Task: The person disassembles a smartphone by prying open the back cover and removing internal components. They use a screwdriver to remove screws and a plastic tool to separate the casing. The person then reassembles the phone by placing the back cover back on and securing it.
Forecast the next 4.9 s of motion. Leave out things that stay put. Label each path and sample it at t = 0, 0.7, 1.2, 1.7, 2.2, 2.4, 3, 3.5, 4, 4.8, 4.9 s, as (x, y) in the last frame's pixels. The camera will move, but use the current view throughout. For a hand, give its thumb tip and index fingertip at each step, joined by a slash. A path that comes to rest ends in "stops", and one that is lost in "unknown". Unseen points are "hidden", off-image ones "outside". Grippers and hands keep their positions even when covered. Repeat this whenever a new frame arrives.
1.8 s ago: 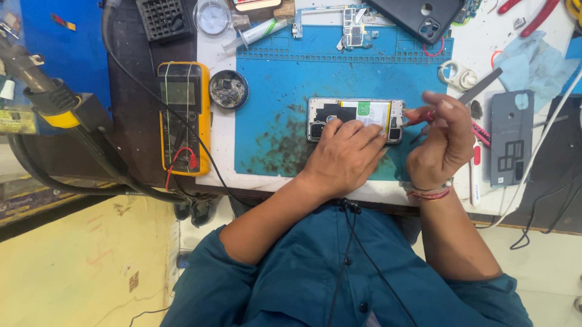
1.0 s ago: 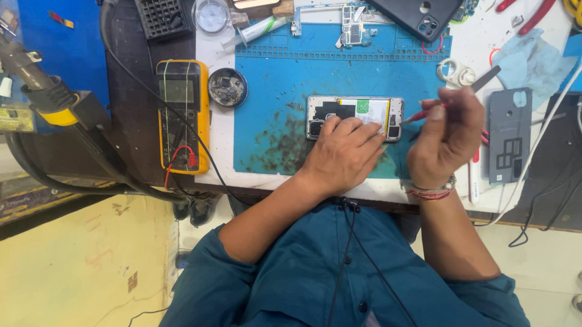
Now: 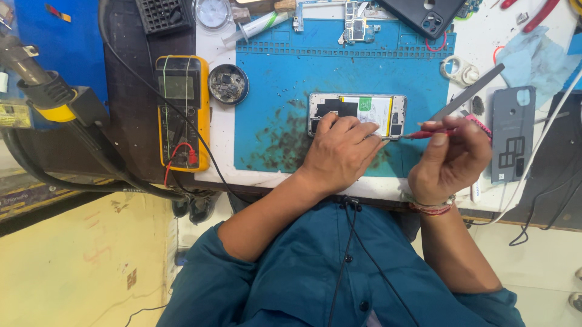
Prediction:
right hand: (437, 136)/(465, 126) (425, 139)/(434, 130) (429, 134)/(437, 123) (432, 133)/(441, 118) (428, 134)/(441, 120) (431, 133)/(438, 118) (435, 139)/(436, 122) (430, 139)/(442, 122) (453, 137)/(477, 123) (430, 140)/(456, 128) (430, 142)/(454, 130)

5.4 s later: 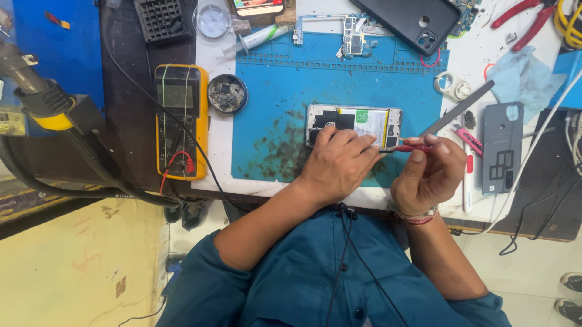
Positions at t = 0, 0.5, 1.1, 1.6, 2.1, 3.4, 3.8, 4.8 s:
red precision screwdriver: (411, 148) (406, 149) (401, 144) (401, 142) (401, 141) (408, 141) (433, 139) (399, 143)
right hand: (417, 152)/(439, 145) (405, 148)/(423, 146) (404, 141)/(412, 134) (410, 141)/(422, 130) (411, 145)/(420, 134) (414, 147)/(425, 134) (445, 142)/(472, 132) (393, 150)/(399, 125)

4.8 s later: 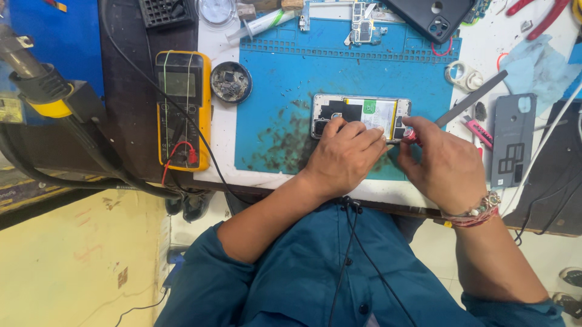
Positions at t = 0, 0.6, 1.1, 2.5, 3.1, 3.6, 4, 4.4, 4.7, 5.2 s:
smartphone with back cover removed: (361, 118) (361, 118) (363, 119) (357, 116) (357, 116) (357, 116) (357, 116) (354, 118) (356, 114) (339, 112)
red precision screwdriver: (408, 138) (396, 139) (461, 120) (418, 152) (448, 136) (442, 130) (436, 111) (438, 89) stops
left hand: (385, 152)/(384, 139) (382, 152)/(383, 141) (382, 150)/(384, 135) (278, 103)/(273, 69) (327, 153)/(297, 86) (333, 141)/(287, 73) (335, 152)/(301, 78) (330, 149)/(316, 90) (333, 145)/(298, 79) (325, 147)/(276, 77)
right hand: (402, 145)/(408, 119) (401, 151)/(410, 140) (424, 123)/(448, 124) (399, 142)/(399, 137) (431, 124)/(432, 124) (427, 121)/(430, 119) (428, 112)/(433, 100) (388, 125)/(404, 98) (370, 122)/(365, 109) (348, 98)/(345, 92)

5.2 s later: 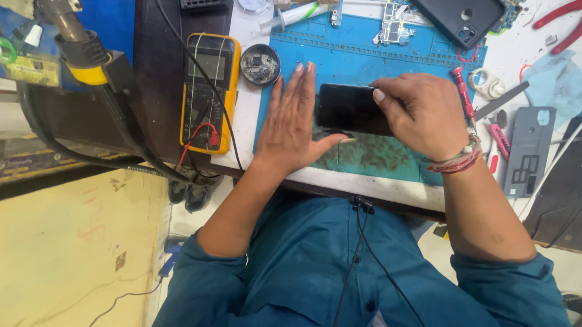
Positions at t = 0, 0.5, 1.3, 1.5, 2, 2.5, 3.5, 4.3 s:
smartphone with back cover removed: (366, 110) (377, 105) (444, 116) (437, 115) (391, 127) (390, 133) (396, 135) (412, 129)
left hand: (346, 144)/(308, 70) (347, 144)/(306, 64) (363, 135)/(338, 53) (369, 158)/(359, 77) (381, 139)/(413, 121) (366, 133)/(403, 113) (379, 136)/(407, 116) (397, 131)/(416, 109)
right hand: (378, 96)/(374, 90) (398, 91)/(395, 83) (477, 115)/(471, 105) (470, 116)/(467, 105) (430, 127)/(416, 112) (406, 142)/(447, 133) (422, 143)/(448, 144) (412, 147)/(435, 155)

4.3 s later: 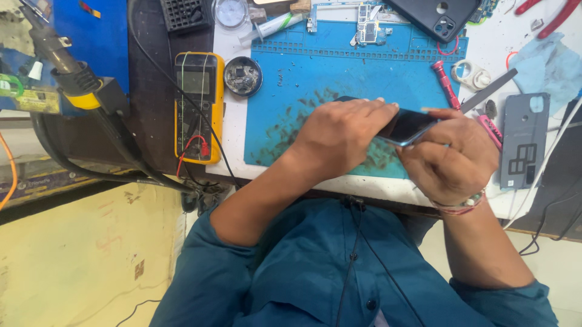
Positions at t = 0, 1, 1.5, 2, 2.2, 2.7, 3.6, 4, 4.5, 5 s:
smartphone with back cover removed: (391, 124) (379, 124) (379, 126) (380, 126) (380, 128) (374, 119) (379, 152) (356, 145) (354, 157) (364, 174)
pink utility knife: (491, 130) (491, 130) (491, 130) (491, 130) (491, 130) (491, 130) (491, 130) (498, 122) (538, 116) (472, 140)
left hand: (377, 127)/(391, 104) (364, 136)/(360, 125) (360, 139)/(362, 125) (361, 139)/(364, 126) (364, 138)/(366, 129) (359, 133)/(360, 119) (378, 120)/(410, 151) (326, 104)/(386, 127) (330, 118)/(386, 132) (350, 135)/(401, 166)
right hand: (392, 141)/(414, 147) (403, 124)/(429, 120) (408, 126)/(427, 125) (413, 127)/(427, 126) (411, 128)/(426, 128) (415, 123)/(424, 121) (430, 133)/(414, 134) (486, 125)/(495, 114) (543, 112)/(549, 101) (413, 144)/(412, 130)

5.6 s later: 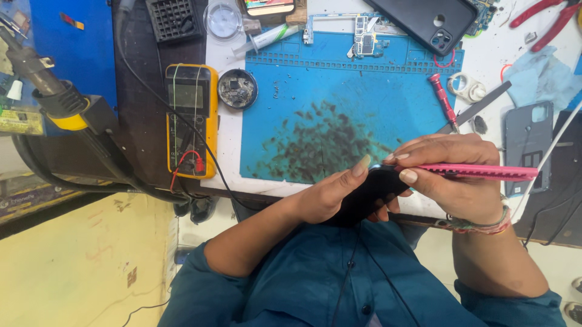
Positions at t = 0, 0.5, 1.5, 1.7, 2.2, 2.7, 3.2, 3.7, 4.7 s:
smartphone with back cover removed: (366, 194) (368, 197) (371, 203) (370, 205) (374, 201) (378, 204) (379, 208) (375, 204) (385, 197)
pink utility knife: (471, 171) (474, 173) (474, 179) (472, 202) (478, 183) (481, 177) (485, 194) (463, 220) (480, 178)
left hand: (358, 161)/(403, 193) (361, 165)/(405, 193) (365, 167)/(405, 200) (365, 169)/(399, 205) (367, 166)/(405, 202) (373, 173)/(407, 205) (377, 176)/(402, 216) (373, 167)/(389, 218) (407, 218)/(382, 176)
right hand: (408, 173)/(403, 160) (406, 176)/(404, 164) (408, 183)/(402, 173) (405, 187)/(402, 177) (413, 181)/(409, 168) (416, 182)/(414, 169) (416, 193)/(410, 183) (407, 190)/(403, 182) (411, 182)/(408, 167)

